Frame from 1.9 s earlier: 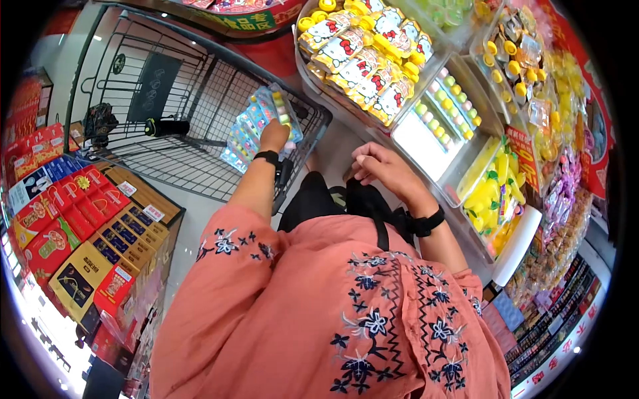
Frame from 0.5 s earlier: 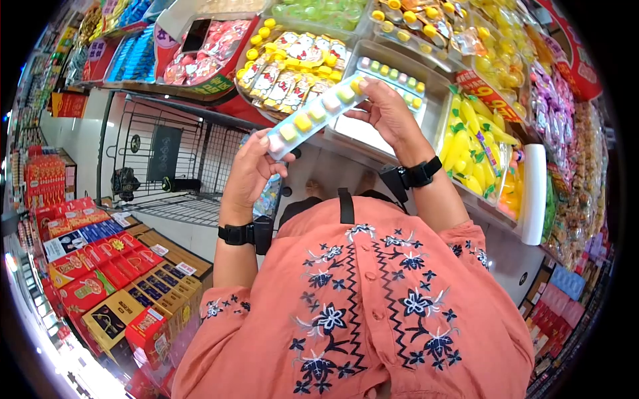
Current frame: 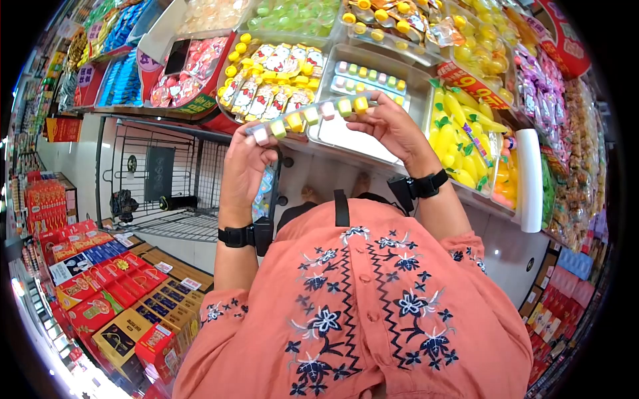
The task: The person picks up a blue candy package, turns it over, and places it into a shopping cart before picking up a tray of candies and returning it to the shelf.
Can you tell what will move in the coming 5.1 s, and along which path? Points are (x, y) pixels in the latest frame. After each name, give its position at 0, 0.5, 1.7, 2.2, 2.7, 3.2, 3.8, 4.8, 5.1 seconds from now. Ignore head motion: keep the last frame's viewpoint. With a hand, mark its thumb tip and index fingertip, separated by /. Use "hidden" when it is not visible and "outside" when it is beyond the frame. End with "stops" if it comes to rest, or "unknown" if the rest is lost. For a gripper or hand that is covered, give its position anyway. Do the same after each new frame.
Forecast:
blue marshmallow candy strip pack: (312, 115) (342, 106) (366, 104) (367, 102) (371, 103) (374, 107) (370, 116) (364, 111) (364, 110)
left hand: (249, 135)/(258, 125) (287, 127)/(284, 109) (308, 119)/(312, 90) (311, 114)/(313, 87) (316, 111)/(320, 88) (332, 97)/(335, 99) (345, 104)/(345, 108) (346, 103)/(343, 109) (346, 106)/(342, 113)
right hand: (371, 104)/(361, 95) (401, 104)/(392, 88) (419, 114)/(413, 91) (421, 112)/(412, 91) (421, 113)/(409, 95) (415, 112)/(406, 116) (397, 124)/(397, 125) (392, 120)/(392, 121) (392, 119)/(393, 120)

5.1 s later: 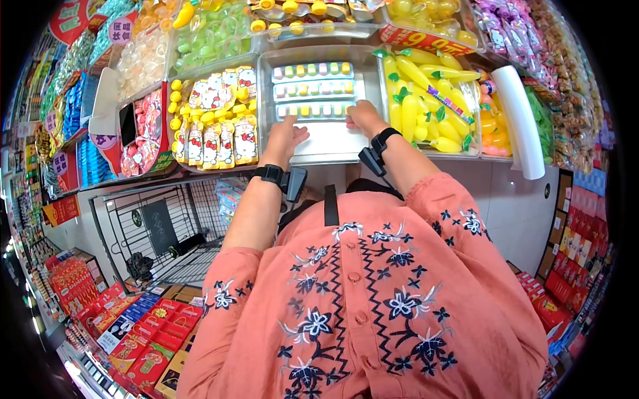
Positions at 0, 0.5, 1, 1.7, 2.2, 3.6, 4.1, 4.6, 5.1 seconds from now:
blue marshmallow candy strip pack: hidden hidden hidden hidden hidden (195, 235) (198, 218) (192, 198) (193, 185)
left hand: (293, 115)/(295, 121) (295, 116)/(293, 121) (297, 119)/(295, 122) (188, 204)/(196, 198) (234, 208)/(238, 209) (194, 247)/(196, 240) (181, 239)/(186, 226) (166, 236)/(169, 215) (157, 220)/(161, 201)
right hand: (348, 108)/(351, 106) (347, 104)/(350, 110) (347, 104)/(352, 108) (296, 127)/(293, 127) (233, 206)/(239, 204) (179, 211)/(183, 208) (199, 181)/(199, 179) (208, 147)/(205, 144) (218, 138)/(212, 139)

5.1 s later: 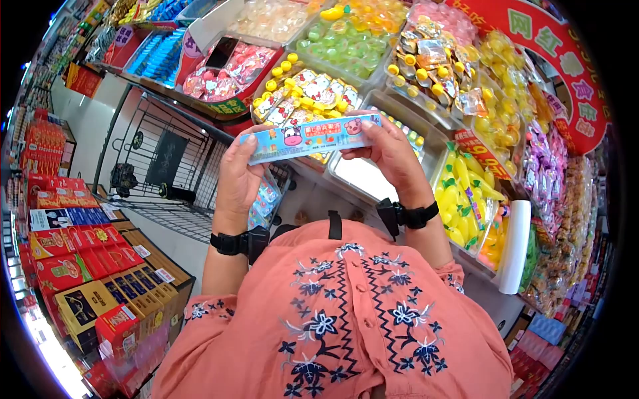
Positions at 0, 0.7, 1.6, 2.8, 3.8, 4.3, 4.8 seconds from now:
blue marshmallow candy strip pack: (313, 137) (335, 128) (306, 119) (326, 133) (384, 158) stops
left hand: (251, 137)/(265, 127) (276, 128)/(277, 119) (298, 113)/(321, 100) (266, 119)/(290, 110) (361, 138)/(365, 140) (363, 144)/(363, 149) (365, 142)/(362, 146)
right hand: (368, 122)/(352, 119) (391, 115)/(373, 114) (379, 122)/(362, 124) (382, 146)/(371, 142) (411, 176)/(408, 176) (407, 176)/(408, 178) (407, 172)/(408, 174)

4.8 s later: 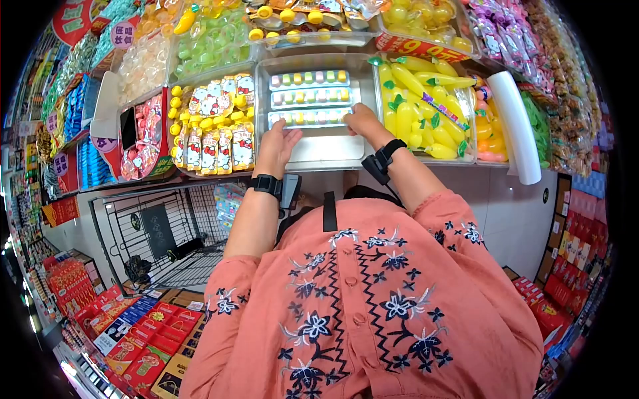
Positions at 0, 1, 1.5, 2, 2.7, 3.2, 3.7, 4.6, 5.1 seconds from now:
blue marshmallow candy strip pack: hidden hidden hidden hidden hidden hidden hidden (182, 230) (203, 199)
left hand: (282, 119)/(286, 121) (283, 118)/(287, 121) (283, 119)/(287, 121) (275, 132)/(284, 130) (195, 224)/(200, 222) (245, 225)/(244, 230) (244, 223)/(246, 228) (182, 243)/(189, 234) (178, 229)/(189, 215)
right hand: (346, 116)/(351, 116) (345, 114)/(349, 115) (345, 113)/(350, 115) (351, 109)/(354, 103) (231, 195)/(233, 193) (230, 212)/(234, 210) (231, 216)/(236, 214) (162, 202)/(168, 196) (215, 149)/(214, 148)

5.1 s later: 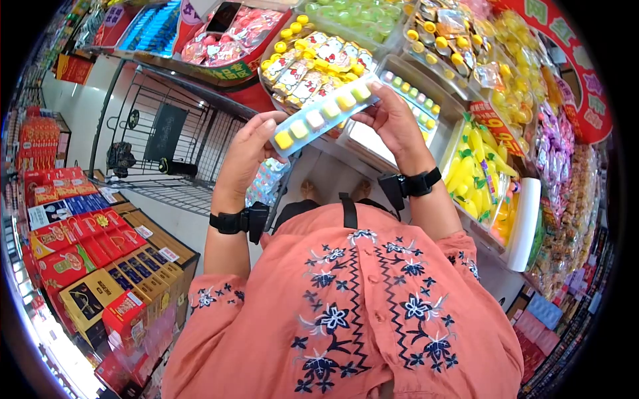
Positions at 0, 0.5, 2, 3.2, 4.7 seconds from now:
blue marshmallow candy strip pack: (323, 115) (346, 108) (373, 92) (401, 135) (389, 144)
left hand: (271, 122)/(286, 119) (292, 116)/(299, 107) (317, 102)/(316, 85) (388, 122)/(372, 123) (374, 129)/(367, 129)
right hand: (377, 84)/(363, 83) (406, 93)/(394, 87) (427, 106)/(416, 80) (430, 145)/(425, 149) (409, 158)/(408, 159)

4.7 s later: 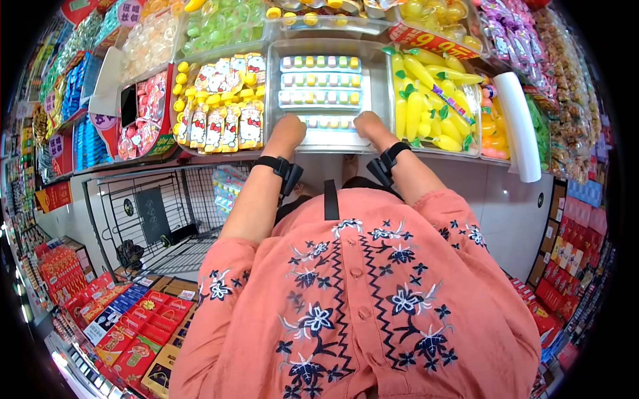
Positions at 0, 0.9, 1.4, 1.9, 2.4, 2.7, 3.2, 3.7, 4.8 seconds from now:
blue marshmallow candy strip pack: hidden hidden hidden hidden hidden hidden (225, 220) (175, 206) (238, 139)
left hand: (299, 124)/(295, 126) (301, 126)/(295, 127) (208, 166)/(211, 167) (217, 218)/(222, 219) (231, 216)/(226, 223) (245, 214)/(241, 222) (226, 223)/(230, 219) (186, 210)/(188, 203) (189, 159)/(196, 145)
right hand: (358, 124)/(358, 124) (357, 123)/(359, 126) (306, 107)/(306, 115) (231, 196)/(236, 197) (232, 196)/(237, 198) (237, 199)/(243, 201) (226, 204)/(232, 203) (188, 201)/(194, 192) (292, 120)/(287, 116)

